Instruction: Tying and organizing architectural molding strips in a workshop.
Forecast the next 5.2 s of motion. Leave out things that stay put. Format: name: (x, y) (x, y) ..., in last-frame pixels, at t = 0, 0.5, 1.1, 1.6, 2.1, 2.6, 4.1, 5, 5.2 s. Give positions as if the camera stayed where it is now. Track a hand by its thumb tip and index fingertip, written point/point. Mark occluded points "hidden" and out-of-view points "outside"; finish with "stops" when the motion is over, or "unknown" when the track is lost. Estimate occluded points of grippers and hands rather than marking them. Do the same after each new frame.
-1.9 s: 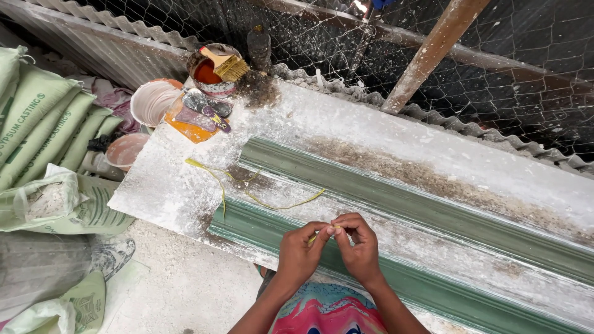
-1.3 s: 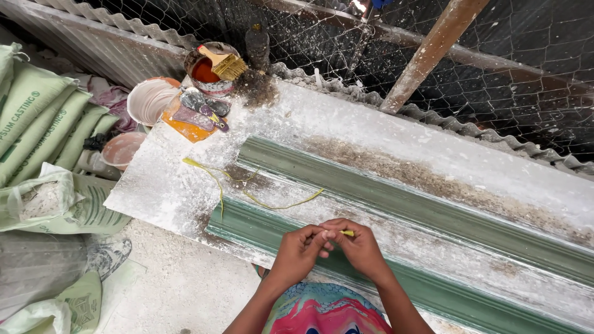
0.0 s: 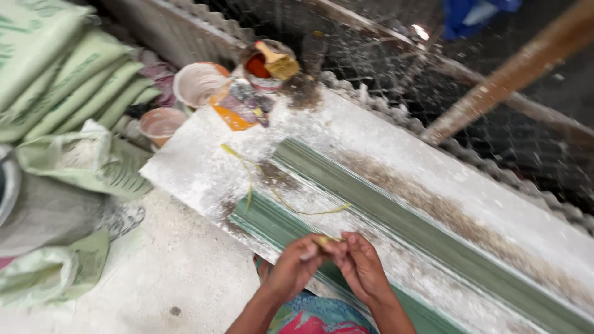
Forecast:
yellow plastic tie strip: (329, 240) (256, 234) (271, 187) (301, 182) (315, 188) (293, 186) (312, 180) (316, 205) (319, 209)
left hand: (315, 245)/(328, 251) (260, 223)/(267, 214) (283, 211)/(283, 217) (305, 183)/(304, 174) (314, 213)/(313, 221) (297, 187)/(297, 180) (299, 190)/(306, 196) (306, 221)/(306, 220) (308, 214)/(309, 218)
right hand: (351, 241)/(342, 237) (282, 248)/(292, 245) (302, 185)/(305, 189) (320, 200)/(325, 204) (337, 200)/(338, 205) (308, 209)/(313, 212) (338, 198)/(339, 200) (335, 214)/(338, 216) (345, 219)/(343, 221)

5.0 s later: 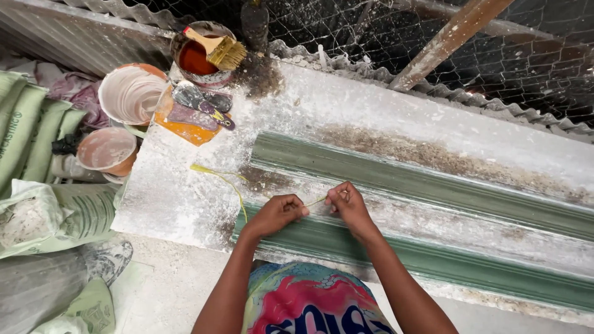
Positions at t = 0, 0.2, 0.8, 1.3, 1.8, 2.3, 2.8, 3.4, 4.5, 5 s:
yellow plastic tie strip: (316, 202) (317, 202) (307, 156) stops
yellow plastic tie strip: hidden hidden (321, 204) (336, 195) (338, 203) (333, 203) (331, 178) (326, 183) (346, 169) (337, 160)
left hand: (304, 212)/(303, 211) (302, 202)/(304, 205) (291, 190)/(288, 183) (328, 212)/(323, 192) (334, 223)/(351, 216) (312, 201)/(324, 202) (323, 195)/(330, 206) (316, 194)/(323, 205) (315, 196)/(319, 198) (325, 205)/(320, 206)
right hand: (330, 193)/(333, 193) (339, 192)/(337, 194) (333, 199)/(332, 198) (338, 187)/(344, 170) (339, 183)/(332, 179) (348, 175)/(339, 174) (336, 173)/(321, 171) (328, 178)/(318, 176) (317, 194)/(304, 195) (323, 186)/(316, 195)

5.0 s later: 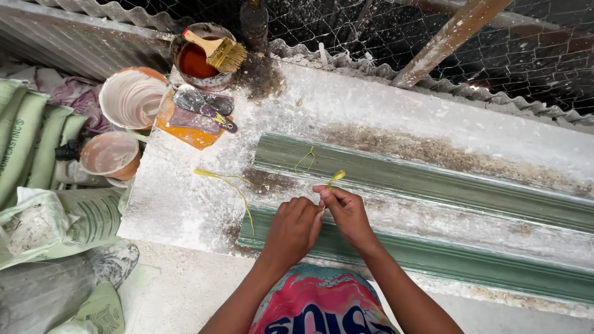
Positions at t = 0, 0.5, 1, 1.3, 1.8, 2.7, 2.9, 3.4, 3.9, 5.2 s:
yellow plastic tie strip: (334, 180) (315, 211) (317, 213) (319, 214) (335, 203) (392, 215) (405, 217) (412, 210) hidden (390, 212)
left hand: (324, 212)/(319, 213) (340, 239)/(341, 242) (316, 225)/(327, 219) (316, 199)/(322, 205) (331, 189)/(336, 191) (390, 218)/(393, 215) (404, 219)/(405, 219) (412, 215)/(413, 218) (411, 216)/(409, 223) (389, 216)/(391, 226)
right hand: (322, 193)/(315, 201) (334, 239)/(341, 246) (326, 221)/(323, 226) (324, 200)/(323, 204) (341, 198)/(345, 198) (392, 207)/(385, 205) (407, 212)/(406, 207) (413, 216)/(407, 216) (417, 215)/(411, 217) (400, 215)/(393, 222)

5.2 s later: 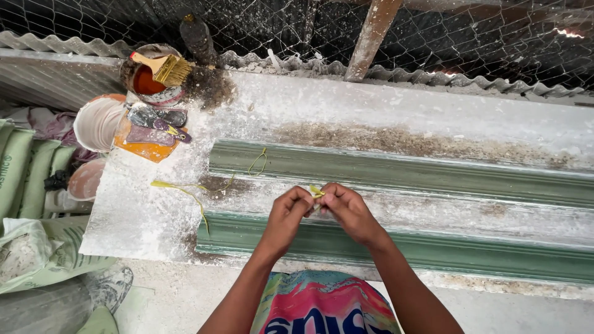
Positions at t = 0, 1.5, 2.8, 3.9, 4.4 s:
yellow plastic tie strip: (316, 194) (305, 202) (329, 203) (311, 205) (316, 204)
left hand: (312, 198)/(315, 206) (293, 193)/(299, 190) (321, 213)/(323, 211) (310, 194)/(301, 200) (307, 200)/(304, 194)
right hand: (328, 197)/(325, 205) (327, 210)/(332, 209) (344, 189)/(345, 189) (330, 209)/(334, 207) (331, 209)/(334, 206)

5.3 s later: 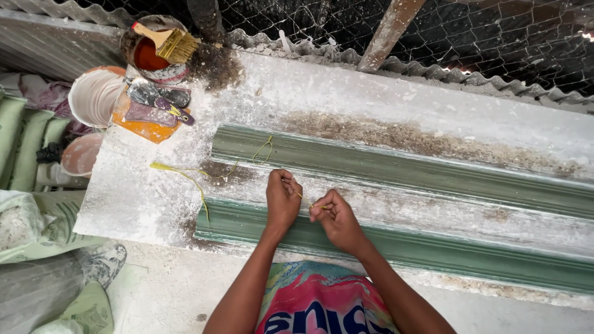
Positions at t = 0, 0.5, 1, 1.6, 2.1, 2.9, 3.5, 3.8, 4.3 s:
yellow plastic tie strip: (305, 201) (312, 197) (262, 147) stops
yellow plastic tie strip: (200, 171) (200, 171) (200, 171) (235, 167) (343, 205) (330, 192) (325, 212) (334, 213) (347, 199)
left hand: (295, 184)/(291, 179) (292, 198)/(297, 202) (249, 164)/(247, 158) (282, 185)/(282, 191) (333, 222)/(336, 218) (329, 200)/(333, 201) (316, 214)/(319, 217) (305, 199)/(308, 202) (324, 204)/(327, 207)
right hand: (313, 208)/(316, 206) (331, 188)/(330, 188) (333, 204)/(329, 202) (325, 206)/(308, 212) (353, 182)/(344, 184) (333, 189)/(320, 190) (329, 214)/(324, 221) (354, 198)/(344, 192) (327, 198)/(316, 195)

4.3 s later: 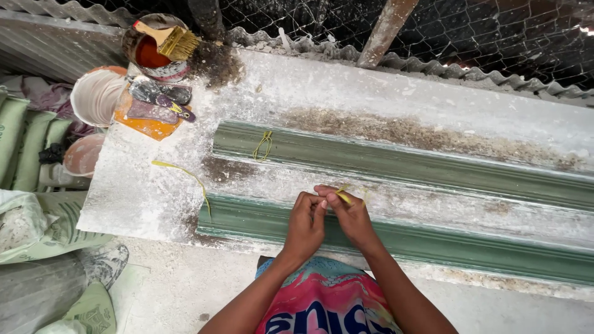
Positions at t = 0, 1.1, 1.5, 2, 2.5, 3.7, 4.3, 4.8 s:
yellow plastic tie strip: (346, 196) hidden hidden (309, 213) (270, 194) (233, 174) (231, 179) (230, 183)
left hand: (324, 202)/(327, 205) (336, 244)/(341, 238) (324, 217)/(332, 219) (305, 199)/(311, 202) (275, 187)/(276, 186) (241, 174)/(250, 179) (254, 172)/(258, 175) (258, 174)/(262, 177)
right hand: (326, 196)/(316, 193) (339, 242)/(339, 249) (327, 221)/(328, 221) (315, 205)/(312, 200) (285, 191)/(290, 191) (256, 175)/(254, 171) (267, 173)/(264, 173) (270, 172)/(268, 173)

